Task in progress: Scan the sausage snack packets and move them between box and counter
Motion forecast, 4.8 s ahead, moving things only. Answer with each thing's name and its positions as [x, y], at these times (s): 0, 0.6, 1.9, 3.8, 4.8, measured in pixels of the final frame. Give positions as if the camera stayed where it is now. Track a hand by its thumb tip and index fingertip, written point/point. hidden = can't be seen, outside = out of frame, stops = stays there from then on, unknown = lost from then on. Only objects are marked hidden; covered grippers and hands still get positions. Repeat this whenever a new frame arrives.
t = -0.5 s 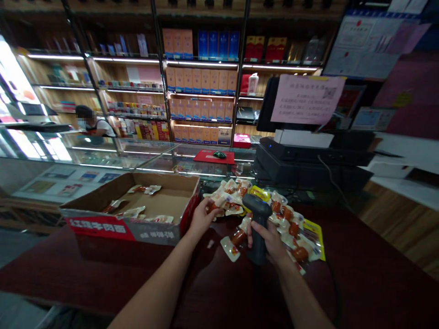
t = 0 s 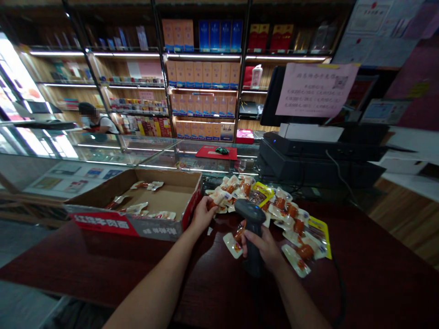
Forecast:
black handheld barcode scanner: [253, 230] [252, 232] [327, 215] [250, 226] [257, 234]
sausage snack packet: [214, 201] [214, 202] [255, 183] hidden hidden
sausage snack packet: [147, 186] [147, 186] [147, 186] [146, 188] [215, 208]
left hand: [216, 207]/[213, 202] [216, 207]/[213, 203] [261, 189]/[257, 186] [145, 193]/[150, 185] [217, 212]/[213, 206]
right hand: [243, 230]/[242, 225] [243, 231]/[243, 230] [317, 208]/[311, 210] [239, 222]/[240, 217] [247, 234]/[245, 234]

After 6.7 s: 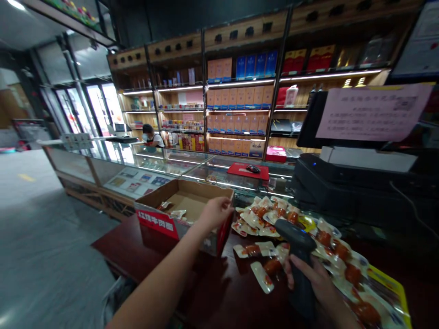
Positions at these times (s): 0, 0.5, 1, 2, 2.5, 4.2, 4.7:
black handheld barcode scanner: [300, 256] [292, 244] [297, 249] [302, 265] [297, 267] [307, 249] [305, 250]
sausage snack packet: [165, 206] [165, 206] [190, 211] [248, 223] [249, 226] [257, 250] [257, 250]
right hand: [289, 254]/[287, 254] [282, 241]/[281, 250] [286, 247]/[281, 238] [291, 262]/[285, 252] [286, 264]/[283, 262] [297, 246]/[291, 239] [295, 247]/[289, 241]

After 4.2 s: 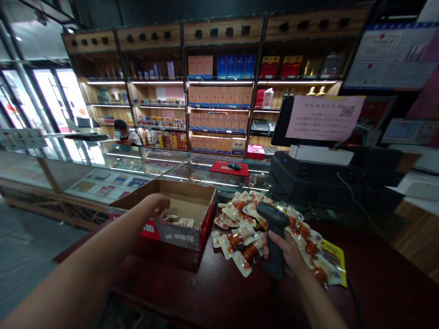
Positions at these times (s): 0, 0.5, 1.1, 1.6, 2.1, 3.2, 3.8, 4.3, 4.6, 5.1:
black handheld barcode scanner: [276, 232] [274, 233] [273, 240] [270, 247] [267, 250] [249, 233] [234, 235] [242, 235] [258, 234] [259, 243]
sausage snack packet: hidden hidden [226, 212] [231, 220] [231, 221] hidden hidden hidden hidden hidden
sausage snack packet: [184, 223] [184, 223] [184, 223] [184, 223] [184, 223] [184, 223] [183, 211] [189, 187] [222, 209] [224, 222]
right hand: [268, 231]/[264, 225] [266, 231]/[262, 227] [265, 238]/[262, 235] [262, 246]/[259, 242] [258, 248]/[258, 251] [240, 233]/[242, 240] [225, 235]/[225, 235] [233, 236]/[235, 241] [249, 236]/[249, 241] [251, 245]/[251, 254]

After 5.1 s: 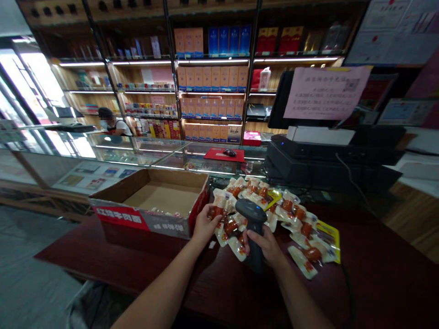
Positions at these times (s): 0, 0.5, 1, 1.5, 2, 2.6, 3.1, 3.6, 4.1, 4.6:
black handheld barcode scanner: [254, 228] [257, 228] [294, 237] [335, 258] [307, 251] [250, 227] [252, 227] [258, 228] [261, 231] [259, 236]
sausage snack packet: [217, 209] [218, 209] [242, 218] [285, 244] [281, 252] hidden hidden hidden hidden hidden
sausage snack packet: hidden hidden hidden hidden hidden [178, 212] [175, 208] [200, 184] [215, 211] [220, 217]
left hand: [221, 215]/[218, 208] [221, 215]/[218, 208] [243, 225]/[240, 217] [281, 250]/[281, 232] [260, 227]/[258, 223] [178, 215]/[177, 213] [178, 202]/[176, 199] [196, 169]/[201, 173] [214, 204]/[225, 199] [221, 210]/[224, 210]
right hand: [246, 230]/[246, 239] [248, 229]/[247, 233] [283, 235]/[279, 230] [321, 254]/[315, 250] [296, 247]/[290, 243] [240, 228]/[243, 235] [242, 228]/[245, 233] [249, 228]/[250, 230] [254, 231]/[250, 232] [251, 238]/[249, 237]

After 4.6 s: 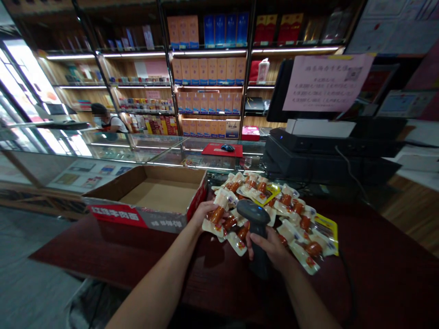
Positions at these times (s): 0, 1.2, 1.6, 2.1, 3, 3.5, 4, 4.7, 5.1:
black handheld barcode scanner: [257, 231] [321, 242] [326, 244] [286, 230] [255, 218] [270, 220] [271, 224] [263, 229] [261, 228]
sausage snack packet: [218, 213] [263, 224] [276, 222] hidden hidden hidden hidden hidden hidden
sausage snack packet: hidden hidden hidden hidden [183, 211] [222, 204] stops
left hand: [219, 206]/[222, 206] [263, 217]/[259, 221] [271, 219]/[275, 220] [188, 178]/[186, 180] [174, 219]/[181, 221] [217, 196]/[219, 191] [224, 210]/[220, 199] stops
right hand: [249, 234]/[248, 232] [310, 239]/[302, 232] [315, 241]/[306, 234] [278, 231]/[275, 235] [246, 219]/[247, 229] [261, 219]/[260, 218] [265, 225]/[261, 218] [255, 233]/[253, 227] [254, 232]/[250, 227]

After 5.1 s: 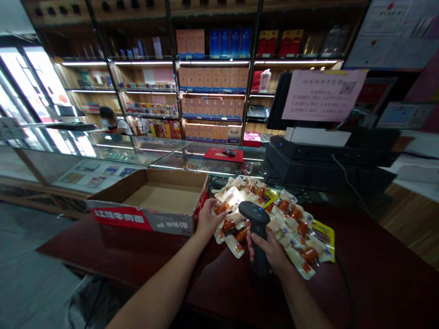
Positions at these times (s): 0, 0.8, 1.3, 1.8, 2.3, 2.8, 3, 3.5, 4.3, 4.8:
black handheld barcode scanner: [258, 230] [214, 219] [237, 220] [262, 225] [261, 228] [259, 230] [259, 229] [236, 213] [212, 211] [259, 216]
sausage snack packet: [229, 226] [229, 226] [229, 226] [229, 221] [221, 207] [221, 207] [221, 208] [208, 189] [188, 197] [188, 203]
sausage snack packet: [222, 207] [173, 185] [166, 200] stops
left hand: [226, 212]/[218, 202] [171, 186]/[163, 183] [212, 201]/[213, 200] [226, 227]/[225, 218] [224, 215]/[217, 207] [224, 215]/[217, 209] [223, 215]/[216, 208] [209, 197]/[201, 190] [192, 195]/[188, 204] [220, 199]/[220, 200]
right hand: [251, 233]/[248, 229] [204, 220]/[208, 220] [228, 221]/[231, 223] [254, 224]/[252, 219] [251, 228]/[251, 227] [250, 229]/[249, 227] [250, 229]/[249, 226] [228, 213]/[229, 220] [203, 211]/[205, 212] [251, 215]/[252, 219]

